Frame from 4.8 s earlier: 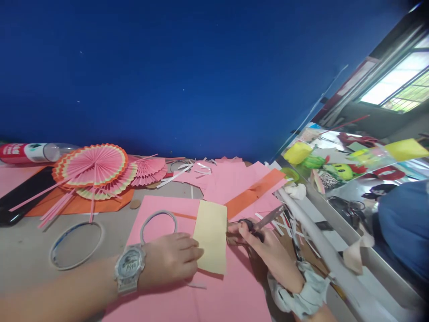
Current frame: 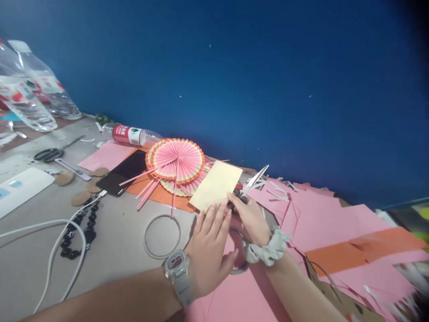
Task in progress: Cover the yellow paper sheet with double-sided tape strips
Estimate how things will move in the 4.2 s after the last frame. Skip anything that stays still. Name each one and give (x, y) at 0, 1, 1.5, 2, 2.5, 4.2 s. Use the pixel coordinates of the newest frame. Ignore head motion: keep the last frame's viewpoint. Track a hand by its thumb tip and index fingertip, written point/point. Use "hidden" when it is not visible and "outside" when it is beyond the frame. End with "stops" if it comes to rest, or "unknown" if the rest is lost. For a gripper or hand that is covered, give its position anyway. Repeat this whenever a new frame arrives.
yellow paper sheet: (217, 188) (225, 186) (232, 192) (205, 182) (208, 183) outside
black-handled scissors: (243, 191) (250, 194) (261, 202) (230, 186) (232, 189) outside
left hand: (235, 248)/(232, 212) (234, 248)/(231, 212) (239, 259)/(246, 226) (249, 271)/(245, 225) (246, 267)/(244, 226) outside
right hand: (229, 191)/(228, 200) (233, 194)/(234, 200) (241, 201)/(242, 208) (215, 185)/(211, 192) (217, 187)/(212, 190) outside

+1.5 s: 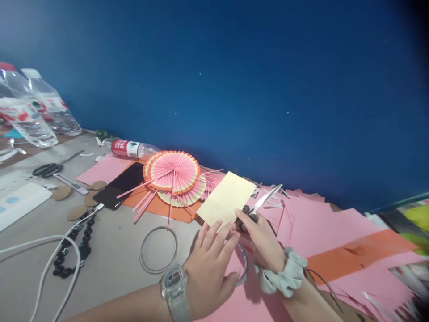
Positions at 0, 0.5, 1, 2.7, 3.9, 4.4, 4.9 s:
yellow paper sheet: (227, 201) (201, 192) (204, 193) outside (327, 291) (267, 308) (249, 304)
black-handled scissors: (254, 209) (225, 195) (227, 198) outside outside outside outside
double-sided tape roll: (232, 263) (232, 263) (232, 263) (232, 263) (214, 264) (193, 247) (193, 247)
left hand: (236, 269)/(241, 234) (245, 280)/(239, 233) (243, 277)/(239, 234) outside (217, 290)/(213, 285) outside/(239, 299) outside/(248, 311)
right hand: (235, 209)/(237, 216) (211, 195)/(207, 202) (212, 197)/(208, 200) outside outside outside outside

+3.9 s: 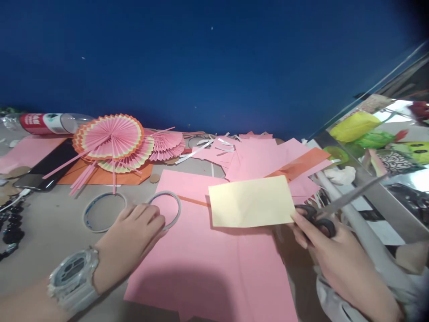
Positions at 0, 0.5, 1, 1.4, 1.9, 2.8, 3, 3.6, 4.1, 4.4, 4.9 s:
yellow paper sheet: (251, 202) (207, 228) (194, 230) (194, 230) (194, 227) (199, 223) stops
black-handled scissors: (328, 211) (260, 238) (241, 270) (228, 262) (227, 261) (192, 181) (196, 179) stops
double-sided tape roll: (163, 211) (142, 204) stops
curled white backing strip: (247, 201) (247, 201) (247, 201) (247, 201) (247, 201) (247, 201) (247, 201) (247, 201) (247, 201) (243, 202) (276, 182)
white backing strip: (194, 152) (194, 152) (194, 152) (194, 152) (194, 152) (194, 152) (185, 155) (196, 139) (239, 135) (221, 142) (221, 142)
left hand: (162, 228)/(161, 226) (168, 249)/(180, 228) (178, 280)/(190, 234) (177, 282)/(188, 233) (172, 280)/(186, 231) (200, 253)/(211, 233) (200, 252)/(211, 233) (201, 249)/(211, 232) (200, 251)/(212, 232) (200, 253)/(213, 233) (192, 247)/(201, 225)
right hand: (294, 212)/(303, 230) (238, 244)/(241, 248) (244, 258)/(231, 245) (236, 257)/(229, 250) (234, 255)/(228, 249) (195, 175)/(202, 175) (185, 166)/(184, 156) (193, 135)/(194, 132) (253, 114)/(259, 91) (247, 206)/(251, 207) (251, 204)/(244, 184)

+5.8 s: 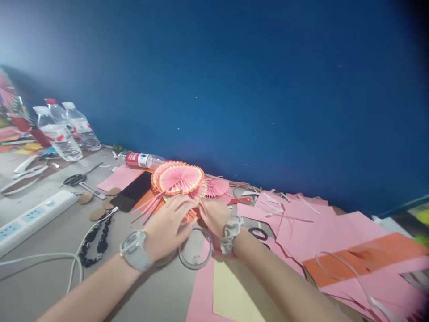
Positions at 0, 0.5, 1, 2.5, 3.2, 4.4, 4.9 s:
orange-edged pink paper fan: (180, 178) (178, 173) (192, 178) (179, 176) (179, 171) (169, 176) (169, 176)
yellow-edged pink paper fan: (192, 191) (192, 191) (192, 191) (185, 183) (186, 178) (230, 155) (198, 179)
half-open pink paper fan: (216, 188) (216, 188) (216, 188) (221, 185) (243, 231) stops
left hand: (190, 218)/(195, 207) (176, 166)/(174, 163) (218, 226)/(219, 219) (185, 177)/(185, 170) (180, 176)/(194, 166) (220, 236)/(220, 196) (198, 183)/(191, 177)
right hand: (198, 211)/(200, 204) (217, 215)/(214, 211) (258, 257)/(250, 244) (246, 186)/(247, 184) (222, 203)/(222, 194) (272, 150)/(271, 157) (260, 228)/(251, 228)

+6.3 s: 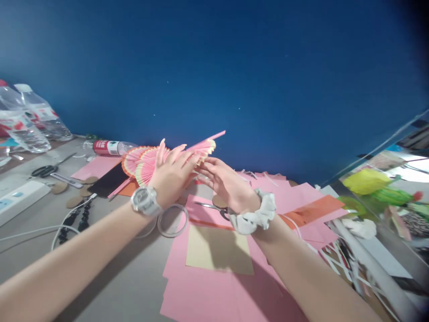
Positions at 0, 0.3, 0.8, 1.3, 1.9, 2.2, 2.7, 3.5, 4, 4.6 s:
yellow-edged pink paper fan: (153, 168) (153, 168) (153, 168) (153, 168) (153, 168) (153, 168) (153, 168) (157, 166) (160, 163) (164, 170)
half-open pink paper fan: (199, 150) (190, 173) (197, 176) (201, 180) (188, 150) (180, 133) (158, 165) (162, 162) (171, 122) (162, 156)
left hand: (195, 170)/(203, 155) (167, 168)/(170, 158) (188, 165)/(187, 160) (187, 171)/(187, 165) unknown
right hand: (206, 163)/(200, 160) (220, 190)/(214, 189) (216, 206)/(214, 207) (240, 219)/(237, 226) (237, 227)/(236, 236) (244, 226)/(241, 236) (242, 230)/(240, 241) (180, 198)/(176, 199) (221, 212)/(218, 219) (215, 224)/(210, 230)

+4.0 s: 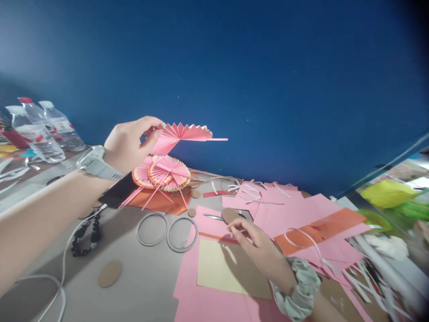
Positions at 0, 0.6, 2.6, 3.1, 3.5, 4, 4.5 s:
double-sided tape roll: (182, 234) (182, 234) hidden hidden hidden (220, 240) (223, 245)
half-open pink paper fan: (182, 135) (170, 166) (173, 163) (173, 165) stops
left hand: (157, 131)/(164, 125) (161, 183)/(166, 173) (169, 178)/(174, 170) unknown
right hand: (233, 227)/(230, 234) (227, 240)/(222, 246) unknown

